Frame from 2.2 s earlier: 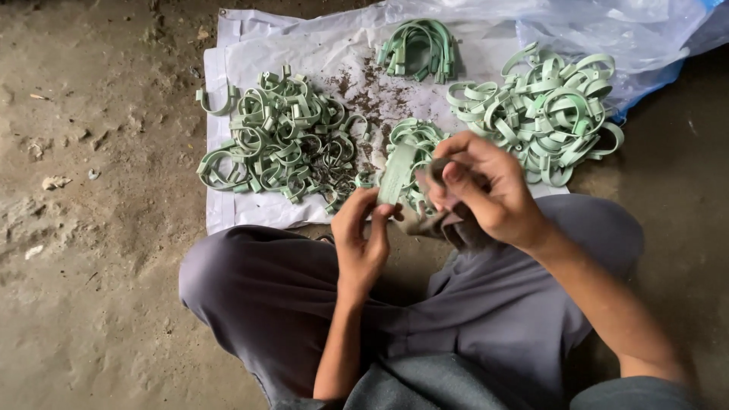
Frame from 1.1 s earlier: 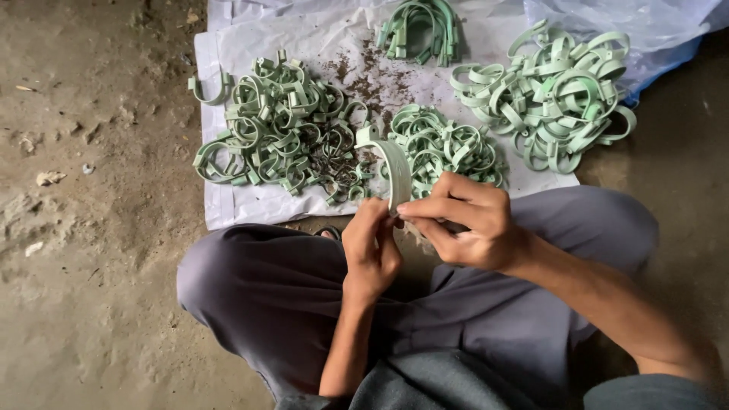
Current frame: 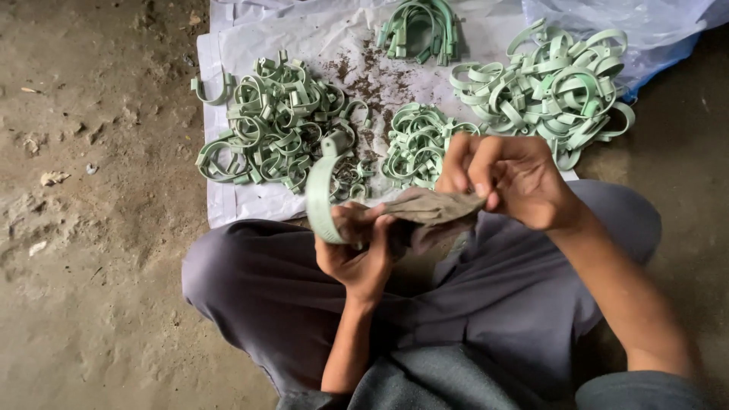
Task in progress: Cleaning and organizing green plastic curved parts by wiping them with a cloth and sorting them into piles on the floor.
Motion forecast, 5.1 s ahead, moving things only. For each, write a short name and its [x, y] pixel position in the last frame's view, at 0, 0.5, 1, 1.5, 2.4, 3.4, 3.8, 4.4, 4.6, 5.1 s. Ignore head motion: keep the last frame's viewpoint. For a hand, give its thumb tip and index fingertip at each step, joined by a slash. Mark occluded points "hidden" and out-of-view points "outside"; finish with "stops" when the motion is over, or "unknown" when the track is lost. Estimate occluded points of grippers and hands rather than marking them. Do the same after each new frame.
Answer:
pale green curved plastic clamp: [320, 191] [331, 198] [356, 171] [391, 166] [403, 162] [415, 168] [439, 174] [411, 177] [418, 184] [419, 177]
brown cleaning cloth: [424, 216] [402, 213] [477, 200] [448, 185] [438, 171] [443, 181] [483, 193] [463, 184] [456, 191] [470, 172]
left hand: [400, 212]/[373, 236] [394, 216]/[366, 247] [361, 209]/[388, 200] [403, 214]/[413, 212] [402, 206]/[404, 222] [419, 221]/[418, 227] [428, 207]/[428, 217] [394, 196]/[412, 207] [400, 199]/[423, 219] [405, 206]/[416, 215]
right hand: [478, 210]/[480, 202] [411, 229]/[405, 205] [487, 148]/[469, 139] [415, 181]/[424, 158] [417, 205]/[401, 206] [443, 195]/[427, 194] [456, 139]/[447, 138] [450, 157]/[465, 152] [435, 170]/[448, 172] [464, 147]/[475, 154]

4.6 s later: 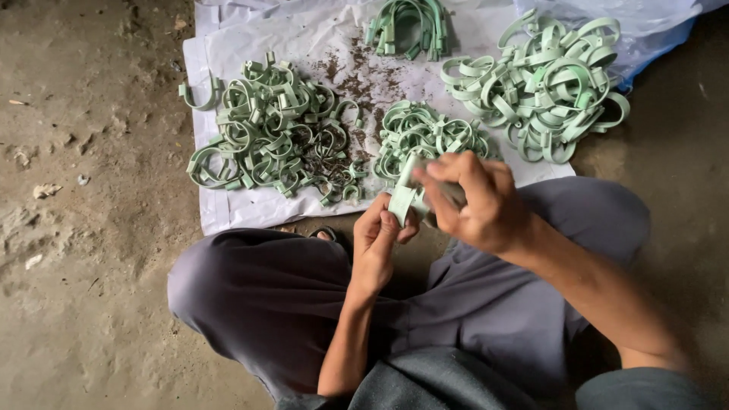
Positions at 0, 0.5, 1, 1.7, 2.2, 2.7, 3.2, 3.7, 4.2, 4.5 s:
pale green curved plastic clamp: [406, 191] [407, 183] [361, 188] [412, 197] [437, 180] [402, 175] [394, 148] [399, 146] [403, 149] [419, 154]
brown cleaning cloth: [444, 197] [457, 177] [434, 186] [451, 195] [472, 186] [447, 188] [430, 204] [419, 199] [418, 227] [427, 181]
left hand: [388, 207]/[412, 226] [393, 213]/[406, 222] [388, 202]/[388, 197] [392, 219]/[402, 205] [433, 232]/[444, 219] [389, 208]/[413, 215] [382, 201]/[394, 195] [378, 208]/[391, 196] [377, 208]/[392, 191] [396, 213]/[401, 201]
right hand: [423, 176]/[435, 178] [451, 152]/[462, 159] [418, 184]/[421, 189] [434, 158]/[441, 159] [466, 141]/[460, 139] [434, 190]/[436, 169] [404, 182]/[404, 173] [395, 204]/[393, 175] [398, 207]/[383, 194] [414, 181]/[405, 163]

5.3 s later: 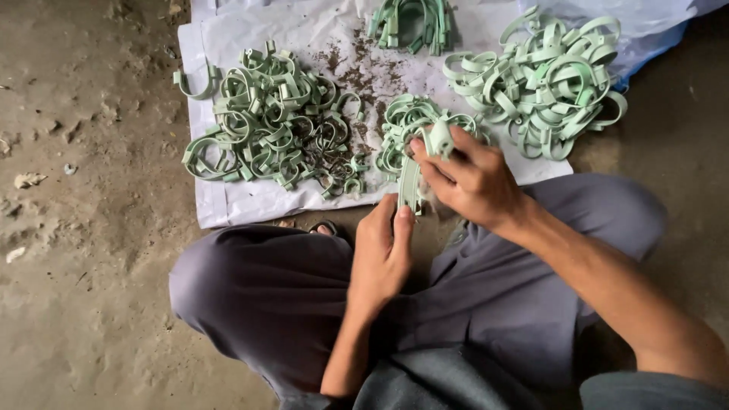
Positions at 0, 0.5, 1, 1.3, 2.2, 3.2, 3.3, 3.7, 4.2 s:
pale green curved plastic clamp: [415, 165] [408, 162] [420, 163] [417, 173] [385, 173] [561, 82] [609, 65] [636, 98] [524, 71]
brown cleaning cloth: [439, 171] [435, 200] [445, 186] [443, 193] [432, 202] [449, 181] [455, 179] [465, 176] [459, 163]
left hand: [405, 211]/[413, 217] [405, 209]/[422, 220] [401, 205]/[415, 211] [402, 208]/[412, 210] [364, 192]/[375, 216] [438, 199]/[430, 212] [442, 195]/[425, 215] [453, 185]/[431, 208] [451, 173]/[432, 194]
right hand: [418, 151]/[414, 147] [408, 183]/[403, 182] [429, 175]/[414, 170] [442, 146]/[432, 142] [411, 202]/[404, 199] [576, 111]/[582, 117] [684, 52]/[672, 74] [650, 54]/[648, 63] [529, 55]/[528, 71]

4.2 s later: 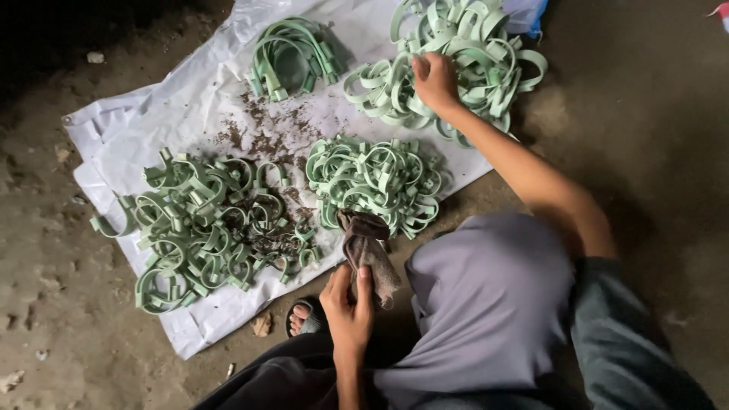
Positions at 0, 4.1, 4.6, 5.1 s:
brown cleaning cloth: [368, 251] hidden hidden outside
dirty green curved plastic clamp: [160, 289] [148, 308] [41, 332] outside
left hand: [361, 268]/[351, 299] [130, 310]/[135, 312] [60, 336]/[63, 335] outside

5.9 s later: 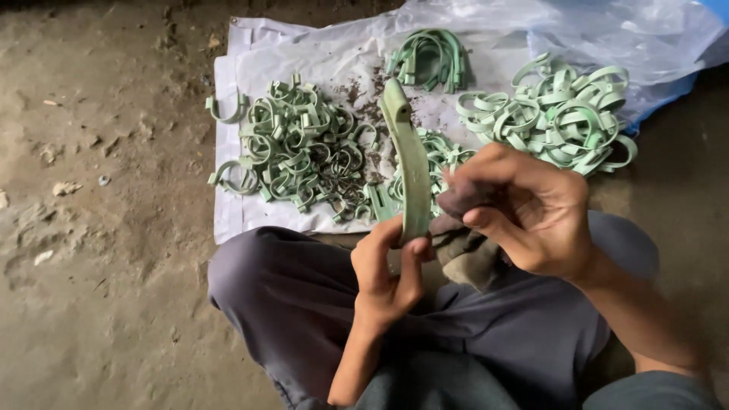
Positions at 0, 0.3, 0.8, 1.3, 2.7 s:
brown cleaning cloth: [469, 228] [460, 200] [441, 197] [447, 202] [437, 189]
left hand: [415, 236]/[419, 231] [398, 241]/[407, 228] [394, 230]/[405, 228] [391, 222]/[404, 216] [392, 225]/[407, 219]
right hand: [462, 213]/[456, 171] [444, 195]/[448, 170] [420, 188]/[414, 157] [425, 178]/[424, 180] [422, 217]/[412, 211]

